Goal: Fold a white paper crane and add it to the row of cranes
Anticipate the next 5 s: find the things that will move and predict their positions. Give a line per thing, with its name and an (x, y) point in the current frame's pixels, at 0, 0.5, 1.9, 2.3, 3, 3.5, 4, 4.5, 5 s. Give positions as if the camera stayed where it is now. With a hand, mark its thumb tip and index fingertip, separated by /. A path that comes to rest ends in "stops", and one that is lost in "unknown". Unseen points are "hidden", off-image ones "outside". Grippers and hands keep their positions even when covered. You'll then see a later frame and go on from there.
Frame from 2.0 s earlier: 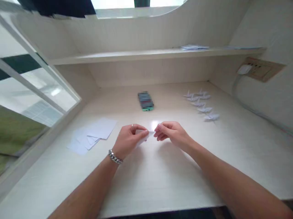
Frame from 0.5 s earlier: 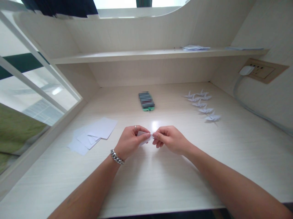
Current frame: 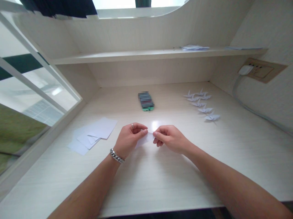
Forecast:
left hand: (150, 131)/(147, 130) (152, 133)/(150, 131) (143, 126)/(135, 123) (145, 128)/(137, 125) (146, 128)/(138, 124) (146, 126)/(141, 123) (152, 131)/(150, 134) (145, 126)/(143, 130) (150, 129)/(149, 133)
right hand: (153, 134)/(155, 141) (151, 137)/(154, 141) (156, 132)/(158, 136) (154, 135)/(156, 139) (154, 135)/(155, 138) (154, 133)/(156, 137) (154, 135)/(154, 138) (157, 137)/(158, 139) (156, 133)/(155, 136)

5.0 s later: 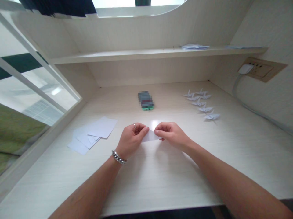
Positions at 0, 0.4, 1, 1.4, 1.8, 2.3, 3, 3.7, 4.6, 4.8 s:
white folded origami paper: (150, 136) (144, 130) (145, 129) (152, 142) (157, 135) (158, 133) (156, 135) (152, 127) (150, 128) (149, 127)
left hand: (150, 128)/(149, 132) (142, 123)/(140, 126) (144, 123)/(143, 125) (152, 133)/(152, 136) (150, 134)/(150, 136) (150, 131)/(149, 133) (153, 133)/(151, 137) (155, 132)/(149, 130) (149, 126)/(146, 128) (148, 126)/(144, 126)
right hand: (156, 132)/(155, 135) (159, 134)/(159, 136) (156, 128)/(157, 130) (155, 129)/(156, 132) (160, 123)/(161, 126) (161, 122)/(163, 125) (158, 122)/(159, 128) (154, 130)/(153, 134) (151, 132)/(147, 130) (152, 131)/(148, 129)

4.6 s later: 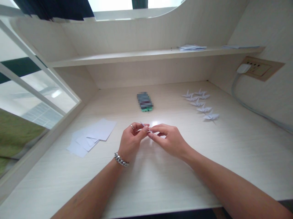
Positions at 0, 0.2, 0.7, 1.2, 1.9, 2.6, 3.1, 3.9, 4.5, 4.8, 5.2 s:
white folded origami paper: (149, 130) (148, 128) (148, 128) (150, 130) (154, 126) (154, 129) (155, 134) (158, 137) stops
left hand: (148, 128)/(145, 129) (147, 127)/(143, 128) (147, 127)/(144, 127) (147, 128)/(145, 128) (150, 130)/(147, 127) (151, 130)/(153, 126) (150, 131)/(150, 126) (153, 134)/(152, 132) (153, 135)/(150, 137) (151, 131)/(149, 136) (153, 134)/(150, 134)
right hand: (150, 134)/(146, 131) (151, 132)/(147, 131) (151, 132)/(148, 131) (151, 131)/(148, 132) (157, 130)/(152, 126) (157, 131)/(152, 126) (154, 131)/(152, 128) (156, 134)/(154, 134) (154, 137)/(155, 138) (154, 136)/(154, 136) (155, 136)/(153, 136)

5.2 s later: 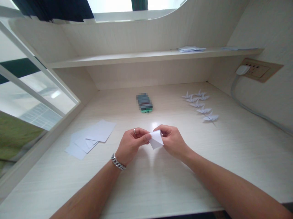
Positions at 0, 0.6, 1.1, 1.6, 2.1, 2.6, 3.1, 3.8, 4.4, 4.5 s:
white folded origami paper: (156, 139) (149, 128) (150, 132) (151, 133) (151, 135) (151, 137) stops
left hand: (153, 135)/(150, 136) (144, 127)/(142, 128) (152, 134)/(150, 125) (151, 135)/(150, 128) (152, 135)/(152, 128) (153, 135)/(154, 129) (152, 136)/(153, 129) (153, 136)/(152, 130) (154, 136)/(150, 129) (153, 135)/(149, 129)
right hand: (154, 138)/(153, 138) (153, 130)/(152, 124) (153, 132)/(152, 126) (152, 131)/(150, 128) (152, 131)/(148, 128) (152, 132)/(148, 129) (151, 132)/(148, 130) (152, 132)/(148, 132) stops

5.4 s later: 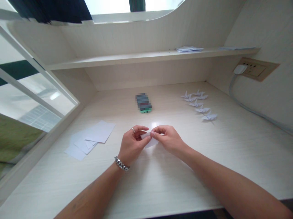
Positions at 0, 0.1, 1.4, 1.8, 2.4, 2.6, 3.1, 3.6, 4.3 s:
white folded origami paper: (150, 138) (150, 138) (152, 141) (150, 136) (149, 135) (149, 134) (150, 135) (149, 135) (148, 132)
left hand: (153, 136)/(148, 131) (153, 136)/(149, 130) (155, 137)/(153, 142) (151, 134)/(150, 136) (147, 130)/(145, 131) (147, 129)/(144, 130) (149, 129)/(147, 130) (148, 127)/(146, 129) (146, 126)/(143, 128)
right hand: (151, 133)/(151, 138) (151, 133)/(151, 138) (152, 133)/(150, 137) (151, 132)/(151, 136) (146, 137)/(149, 136) (147, 135)/(152, 137) (146, 132)/(150, 134) (149, 128)/(151, 133) (146, 131)/(152, 140)

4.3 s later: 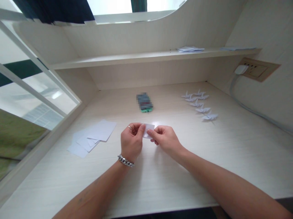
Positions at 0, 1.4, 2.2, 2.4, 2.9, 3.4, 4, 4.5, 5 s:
white folded origami paper: (148, 131) (151, 136) (153, 134) (153, 132) (154, 133) (153, 132) (155, 139) (160, 131) (163, 125)
left hand: (147, 125)/(144, 127) (152, 130)/(151, 130) (155, 134)/(149, 129) (154, 134)/(148, 129) (153, 132)/(147, 135) (149, 128)/(144, 134) (156, 134)/(147, 144) (154, 131)/(151, 145) (157, 134)/(150, 148)
right hand: (146, 130)/(153, 139) (151, 130)/(152, 134) (154, 127)/(153, 130) (155, 124)/(154, 128) (154, 125)/(154, 129) (154, 123)/(154, 127) (152, 130)/(153, 134) (159, 123)/(160, 126) (162, 119)/(163, 122)

